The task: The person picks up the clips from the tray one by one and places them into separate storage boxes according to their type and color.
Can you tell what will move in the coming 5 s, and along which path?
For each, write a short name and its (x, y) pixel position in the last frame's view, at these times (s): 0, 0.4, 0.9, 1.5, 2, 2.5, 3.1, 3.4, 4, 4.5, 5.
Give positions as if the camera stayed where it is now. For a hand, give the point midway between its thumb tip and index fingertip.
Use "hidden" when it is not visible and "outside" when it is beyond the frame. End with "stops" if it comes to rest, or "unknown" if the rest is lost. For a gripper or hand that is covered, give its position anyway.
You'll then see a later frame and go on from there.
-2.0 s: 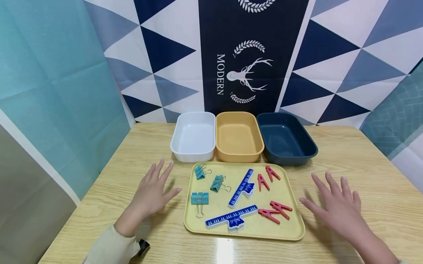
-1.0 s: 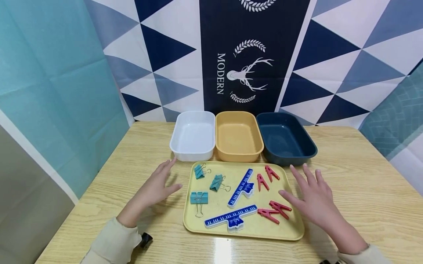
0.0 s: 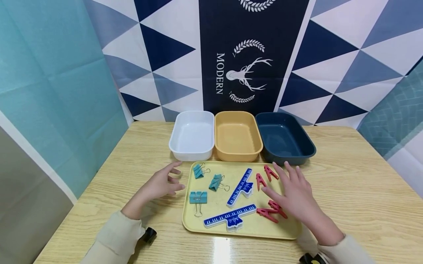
left hand: (190, 174) (193, 175) (196, 179) (197, 183) stops

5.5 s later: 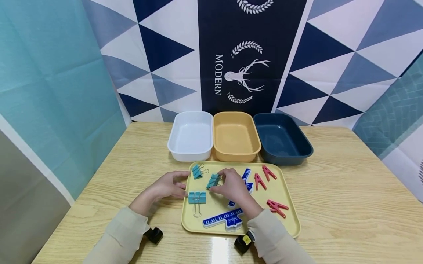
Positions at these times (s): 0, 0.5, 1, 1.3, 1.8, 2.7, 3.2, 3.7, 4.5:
teal binder clip: (213, 182) (214, 178) (212, 174) (212, 173) (210, 169) (206, 163) (207, 160) (205, 157) (205, 150)
right hand: (221, 183) (221, 180) (222, 176) (221, 174) (218, 170) (214, 164) (214, 161) (213, 157) (212, 151)

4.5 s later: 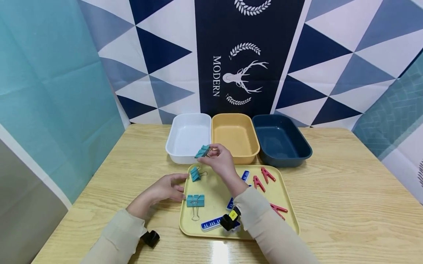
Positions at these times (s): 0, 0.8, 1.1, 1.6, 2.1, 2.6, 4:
teal binder clip: (203, 152) (201, 146) (200, 145) (198, 141) (198, 137) (196, 137) (184, 147)
right hand: (210, 153) (208, 147) (207, 146) (206, 142) (205, 138) (204, 137) (202, 131)

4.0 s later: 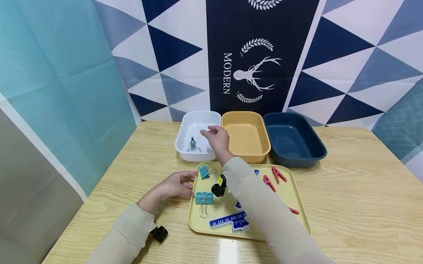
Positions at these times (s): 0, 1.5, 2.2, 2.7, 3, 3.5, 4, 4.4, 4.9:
right hand: (211, 129) (215, 135) (216, 142) (216, 149) (214, 155) (211, 165) (213, 171) stops

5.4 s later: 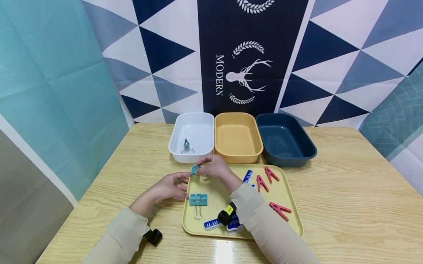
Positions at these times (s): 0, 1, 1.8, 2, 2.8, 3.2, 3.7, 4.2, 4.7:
teal binder clip: (195, 169) (193, 159) (196, 148) (196, 146) (198, 142) (197, 140) (197, 144) (199, 141) (199, 141)
right hand: (203, 169) (201, 158) (204, 149) (205, 146) (207, 142) (207, 138) (204, 133) (208, 133) (208, 138)

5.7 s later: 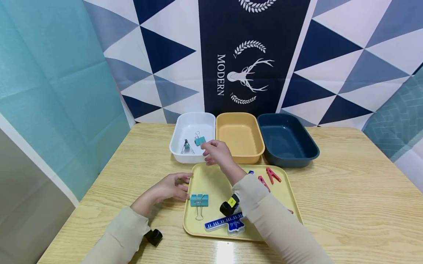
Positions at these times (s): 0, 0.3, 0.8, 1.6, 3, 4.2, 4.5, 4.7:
teal binder clip: (199, 201) (199, 201) (199, 201) (199, 201) (199, 201) (197, 196) (198, 193) (199, 189)
right hand: (209, 147) (209, 149) (208, 157) (208, 166) (209, 197) (201, 190) (203, 185) (203, 182)

